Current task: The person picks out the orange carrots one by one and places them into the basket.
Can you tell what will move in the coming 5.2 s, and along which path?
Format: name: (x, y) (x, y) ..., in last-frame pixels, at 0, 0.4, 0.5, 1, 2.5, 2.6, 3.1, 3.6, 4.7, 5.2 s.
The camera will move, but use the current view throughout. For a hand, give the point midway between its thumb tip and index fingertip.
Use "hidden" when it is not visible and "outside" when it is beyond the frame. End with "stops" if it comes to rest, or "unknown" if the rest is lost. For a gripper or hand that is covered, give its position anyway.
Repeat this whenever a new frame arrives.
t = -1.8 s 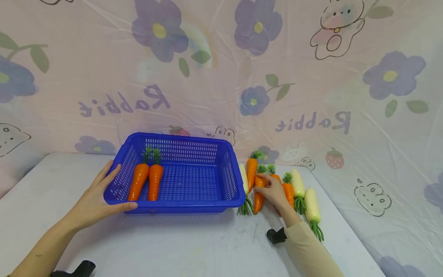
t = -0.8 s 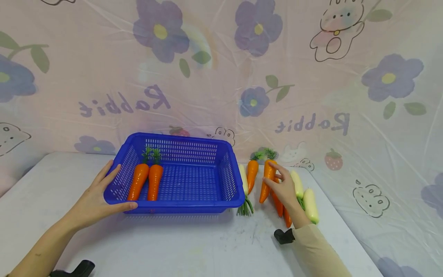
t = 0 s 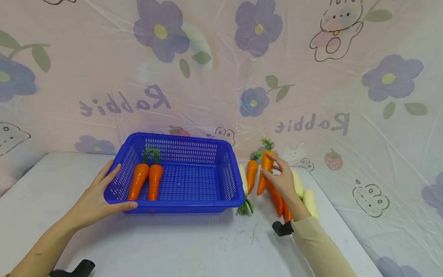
light orange toy carrot: (265, 172) (261, 168) (259, 166) (250, 159) (220, 145) (218, 143) (205, 144) (195, 148) (184, 167) (180, 175)
right hand: (267, 163) (261, 158) (260, 157) (250, 150) (218, 134) (216, 134) (203, 134) (192, 139) (179, 158) (174, 166)

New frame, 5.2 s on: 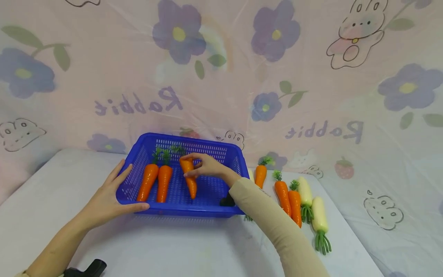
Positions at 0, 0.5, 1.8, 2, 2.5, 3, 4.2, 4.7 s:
light orange toy carrot: (190, 177) (179, 183) (185, 184) stops
right hand: (184, 168) (183, 171) (206, 146) (214, 146) (230, 149) (249, 153) (264, 160) (263, 166)

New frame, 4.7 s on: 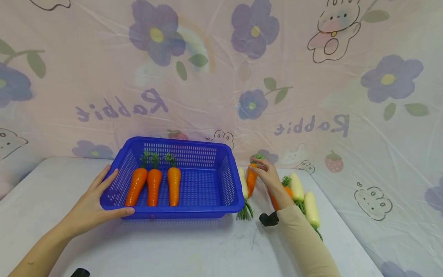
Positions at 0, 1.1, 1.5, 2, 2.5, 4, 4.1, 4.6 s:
orange toy carrot: (251, 178) (252, 181) (256, 182) (258, 181) (259, 179) (253, 160) (251, 159) (238, 154)
right hand: (253, 164) (252, 174) (254, 175) (257, 173) (259, 168) (254, 150) (252, 148) (240, 141)

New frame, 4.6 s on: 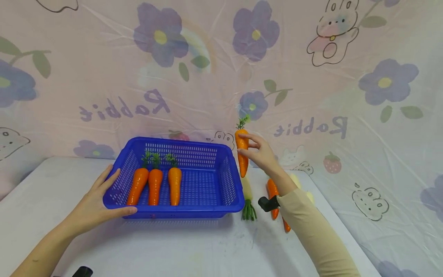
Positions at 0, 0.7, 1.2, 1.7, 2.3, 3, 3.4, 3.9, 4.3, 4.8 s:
orange toy carrot: (242, 152) (226, 146) (212, 147) (203, 150) (193, 162) (194, 177) (195, 184) (185, 187) stops
right hand: (241, 142) (223, 138) (209, 140) (199, 144) (189, 156) (187, 171) (188, 179) (187, 181) (185, 183) (187, 169)

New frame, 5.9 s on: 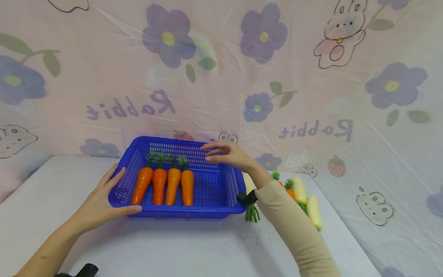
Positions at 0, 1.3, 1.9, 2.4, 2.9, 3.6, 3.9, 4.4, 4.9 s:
dark orange toy carrot: (280, 184) (280, 184) (280, 184) (280, 184) (280, 184) (280, 184) (280, 197) (266, 196) (262, 197)
right hand: (206, 155) (247, 161) (261, 165) (271, 167) (275, 171) (275, 178) (272, 181) (264, 186) (260, 189)

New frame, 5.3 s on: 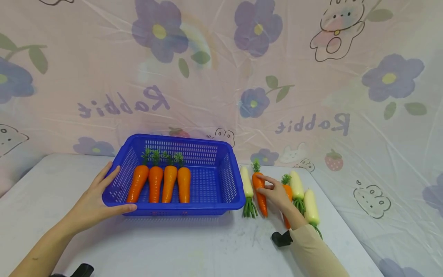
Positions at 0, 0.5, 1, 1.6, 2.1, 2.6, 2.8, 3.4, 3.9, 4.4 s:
dark orange toy carrot: (260, 192) (263, 187) (264, 183) (259, 174) (254, 163) (246, 147) (242, 146) (224, 147) (211, 155) (205, 160)
dark orange toy carrot: (287, 204) (287, 204) (277, 206) (270, 205) (268, 209) (268, 209) (268, 209) (268, 209) (268, 209) hidden
right hand: (260, 183) (263, 177) (264, 174) (259, 164) (254, 154) (246, 138) (241, 136) (222, 136) (207, 145) (200, 152)

